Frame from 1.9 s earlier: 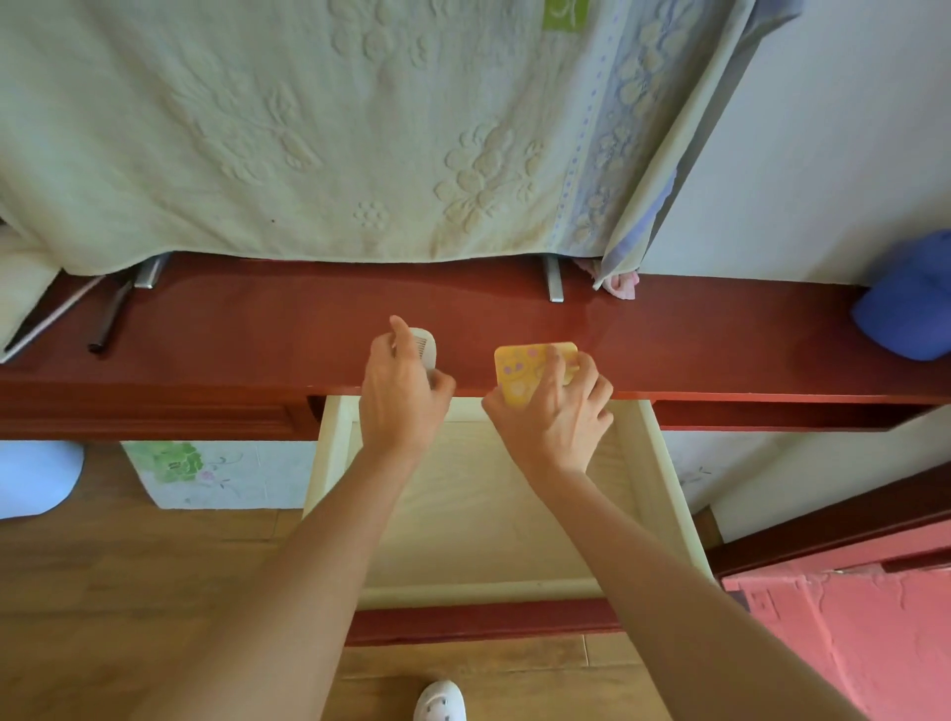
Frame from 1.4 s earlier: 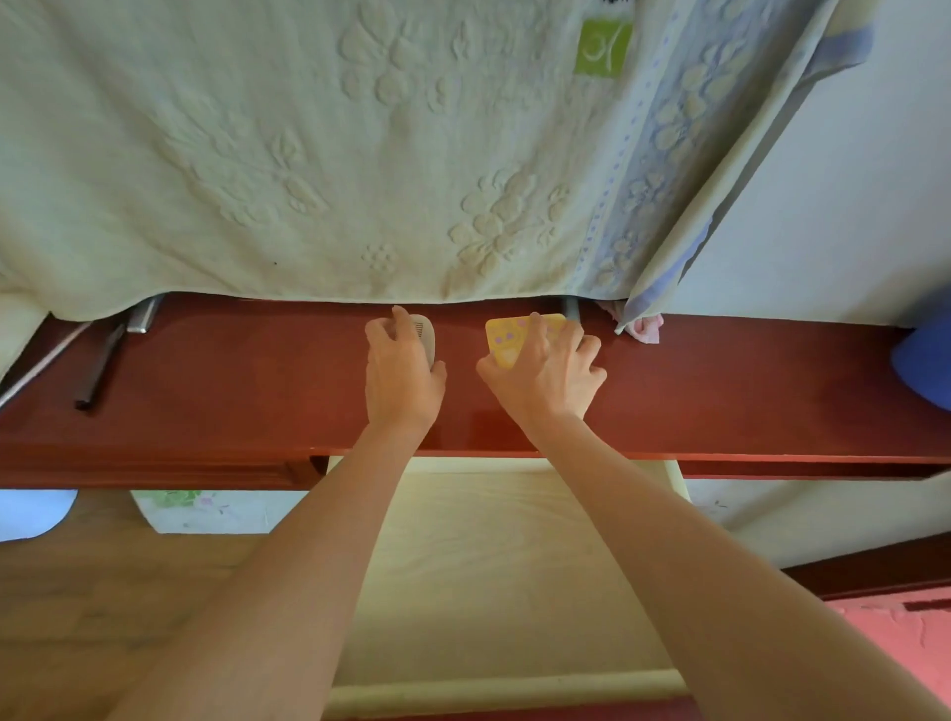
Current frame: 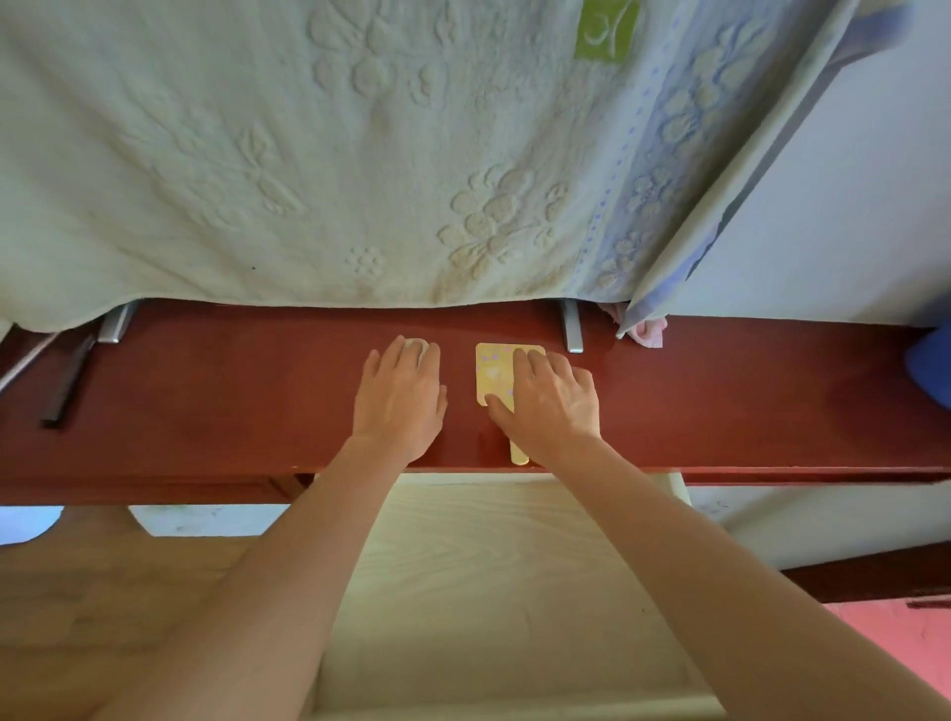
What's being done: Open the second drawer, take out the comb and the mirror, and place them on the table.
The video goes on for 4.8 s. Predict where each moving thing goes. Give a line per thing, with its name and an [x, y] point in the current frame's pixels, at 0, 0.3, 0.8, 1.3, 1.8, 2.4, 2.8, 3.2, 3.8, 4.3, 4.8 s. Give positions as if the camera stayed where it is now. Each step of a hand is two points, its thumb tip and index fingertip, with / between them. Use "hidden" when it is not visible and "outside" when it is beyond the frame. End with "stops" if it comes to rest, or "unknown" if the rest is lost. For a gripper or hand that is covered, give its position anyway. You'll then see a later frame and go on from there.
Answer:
cream comb: [415, 351] [407, 378] stops
wooden drawer with red front: [505, 595] [505, 595] [505, 595] [508, 594] [506, 578] [503, 531] [497, 511] [493, 496] [489, 489] [488, 487] [507, 483]
left hand: [439, 381]/[431, 343] [447, 462]/[444, 435] [455, 713]/[456, 642] outside outside [400, 669]/[424, 625] [416, 574]/[429, 496] [417, 511]/[435, 431] [415, 493]/[435, 455] [419, 473]/[435, 446] [413, 489]/[431, 450]
right hand: [490, 387]/[520, 350] [520, 473]/[563, 447] outside/[612, 633] outside outside [560, 661]/[575, 637] [560, 586]/[555, 511] [528, 501]/[549, 423] [546, 504]/[557, 463] [554, 489]/[565, 457] [571, 465]/[561, 440]

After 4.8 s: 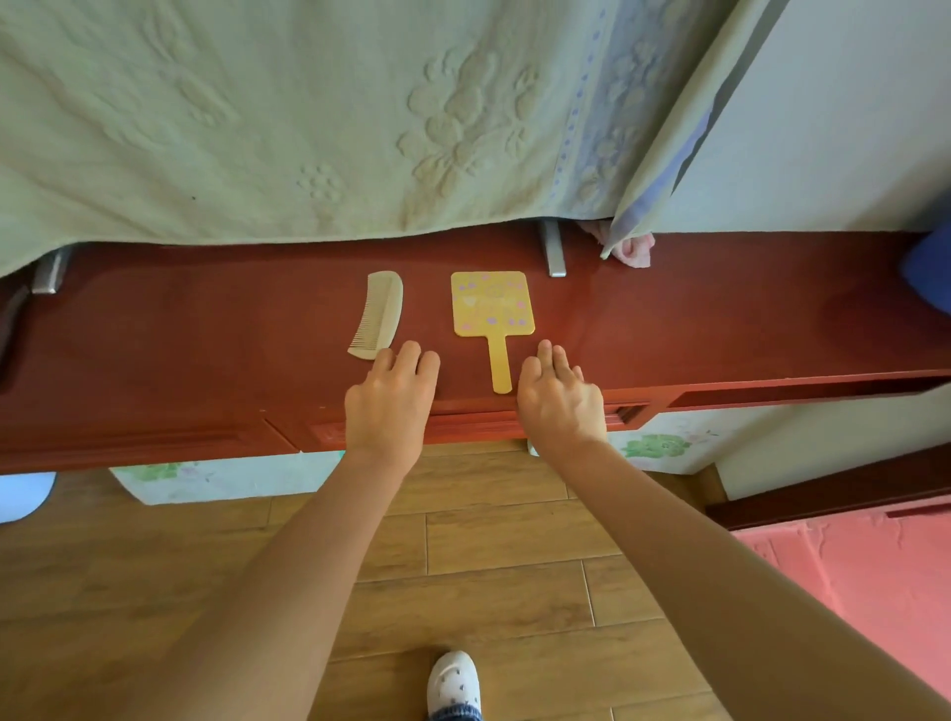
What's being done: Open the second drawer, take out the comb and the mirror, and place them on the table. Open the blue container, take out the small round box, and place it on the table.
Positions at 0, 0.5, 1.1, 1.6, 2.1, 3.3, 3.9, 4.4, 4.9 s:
left hand: [392, 428]/[407, 386] [550, 357]/[550, 310] outside outside outside outside outside outside outside
right hand: [556, 392]/[545, 368] [667, 356]/[680, 333] outside outside outside outside outside outside outside

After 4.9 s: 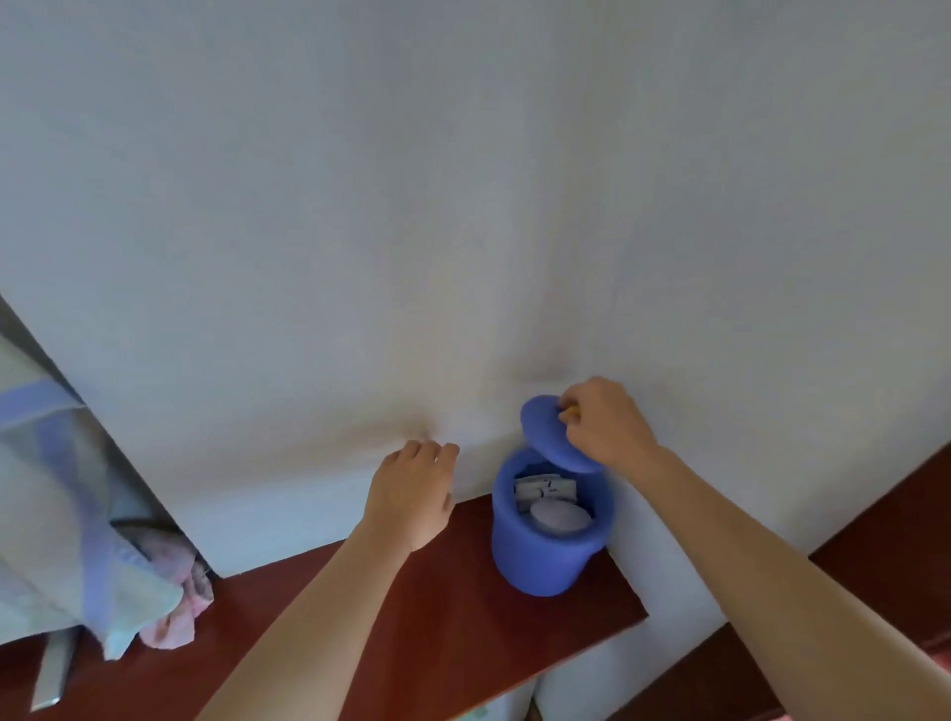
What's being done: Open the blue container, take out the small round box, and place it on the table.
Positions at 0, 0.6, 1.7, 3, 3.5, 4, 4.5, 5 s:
blue lid with yellow knob: [559, 434] [607, 362] [570, 427] [542, 484] hidden hidden hidden hidden
small round white box: [560, 516] [560, 516] [468, 462] [207, 641] [148, 670] [132, 678] outside hidden
left hand: [445, 478]/[456, 435] [537, 500]/[534, 492] [462, 459]/[459, 438] outside/[217, 665] outside/[167, 712] outside outside unknown
right hand: [574, 408]/[562, 407] [636, 345]/[615, 331] [583, 412]/[572, 406] [224, 637]/[234, 630] [174, 700]/[183, 645] [165, 677]/[179, 619] outside unknown

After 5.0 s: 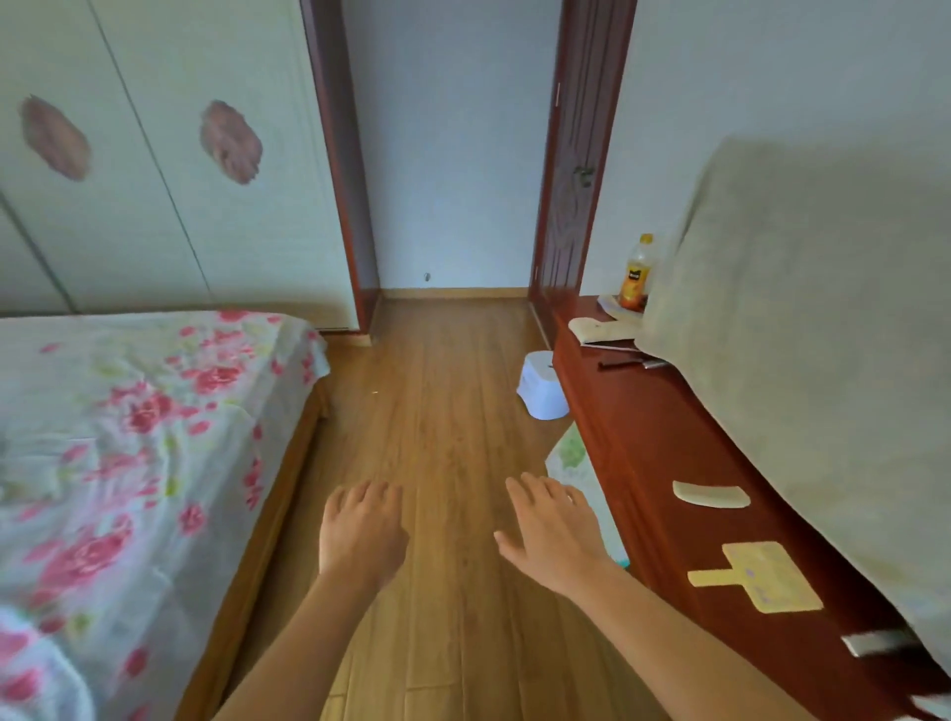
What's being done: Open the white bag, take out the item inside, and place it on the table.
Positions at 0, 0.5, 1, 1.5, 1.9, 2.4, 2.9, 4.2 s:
left hand: [403, 509]/[405, 469] [391, 408]/[393, 383] [402, 333]/[403, 317] [412, 286]/[412, 276] [429, 266]/[431, 257] [475, 238]/[484, 234] [545, 258]/[558, 251] [600, 308]/[624, 313]
right hand: [491, 526]/[507, 473] [462, 415]/[480, 390] [460, 330]/[476, 322] [458, 282]/[470, 279] [464, 261]/[475, 260] [501, 243]/[515, 245] [561, 267]/[575, 270] [584, 333]/[611, 329]

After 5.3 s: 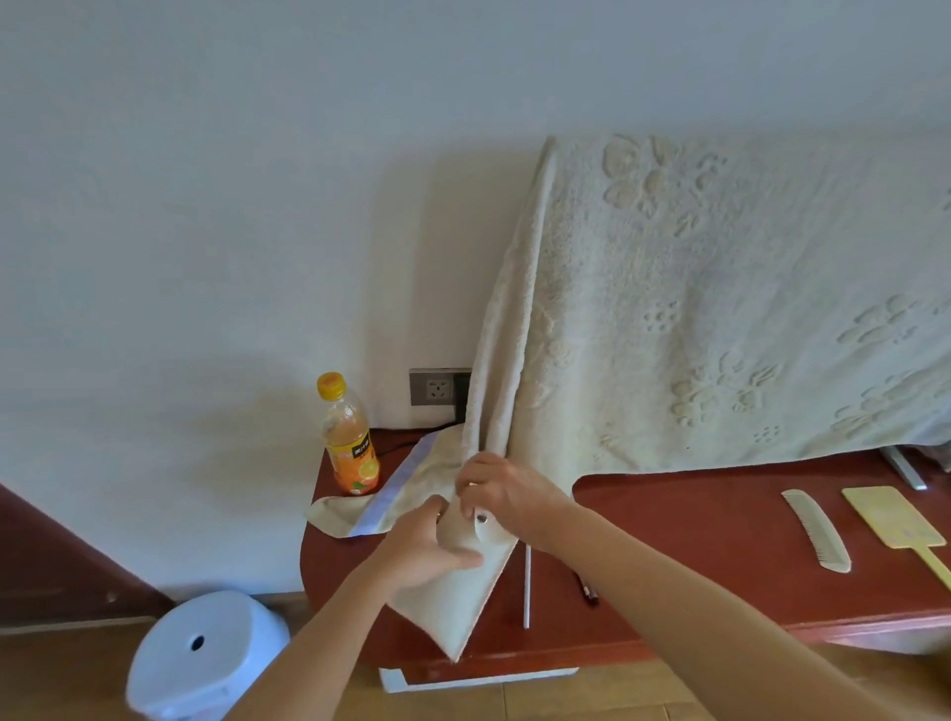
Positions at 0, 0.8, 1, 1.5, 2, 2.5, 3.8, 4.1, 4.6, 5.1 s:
white snap pouch: [453, 583] [443, 539] [439, 564] [444, 540] [443, 532] [441, 537] [419, 563] [393, 565] [406, 586] [425, 575]
makeup brush in clear sleeve: hidden hidden hidden hidden hidden hidden [427, 421] [492, 527] [489, 562] [483, 571]
left hand: [487, 558]/[457, 506] [456, 527]/[445, 502] [454, 569]/[448, 534] [466, 554]/[450, 499] [460, 522]/[423, 472] [459, 531]/[439, 492] [435, 558]/[416, 526] [402, 545]/[384, 528] [416, 570]/[401, 547] [437, 565]/[422, 543]
right hand: [495, 514]/[478, 521] [461, 469]/[452, 468] [479, 401]/[472, 409] [460, 500]/[447, 502] [473, 493]/[452, 493] [419, 465]/[412, 427] [484, 326]/[481, 331] [492, 429]/[481, 431] [517, 504]/[503, 482] [464, 472]/[457, 463]

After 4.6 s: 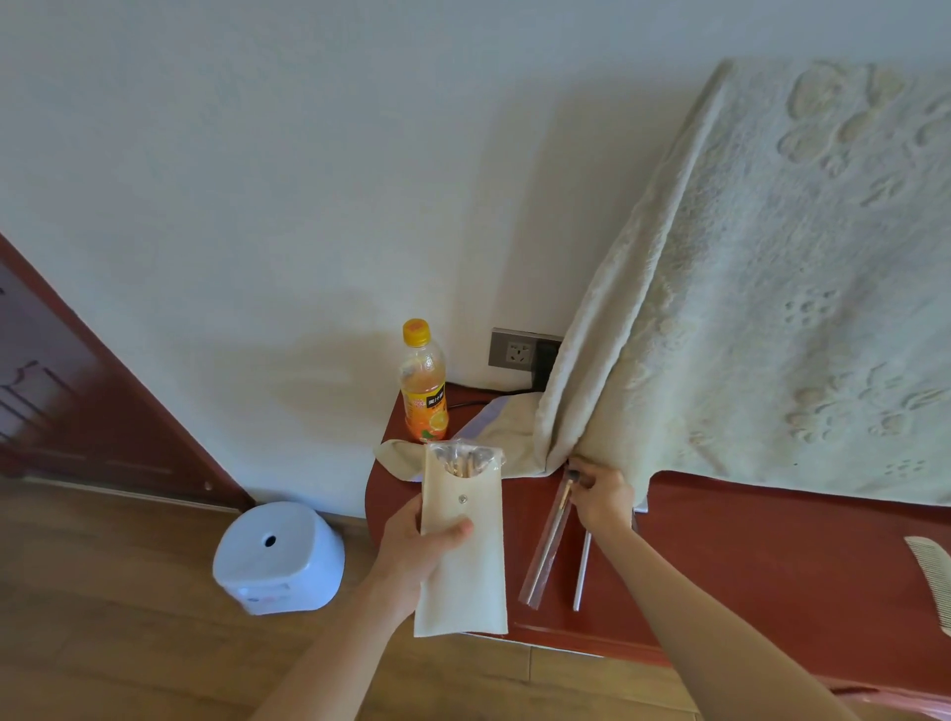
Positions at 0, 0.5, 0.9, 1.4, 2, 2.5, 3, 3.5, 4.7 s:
white snap pouch: [462, 541] [483, 535] [482, 539] [486, 549] [484, 532] [440, 532] [446, 538] [467, 542] [480, 532]
slim makeup brush in clear sleeve: hidden hidden hidden hidden [525, 438] [549, 462] [527, 543] [520, 559] [520, 559]
left hand: [475, 529]/[463, 503] [496, 529]/[484, 503] [502, 530]/[484, 502] [505, 541]/[492, 504] [507, 528]/[489, 492] [454, 514]/[438, 498] [455, 520]/[441, 505] [470, 518]/[466, 503] [463, 505]/[448, 482]
right hand: [584, 485]/[572, 459] [537, 442]/[530, 431] [499, 461]/[489, 444] [511, 473]/[513, 462] [536, 408]/[544, 410] [574, 382]/[571, 381] [555, 480]/[549, 470] [512, 486]/[503, 487] [509, 518]/[511, 473]

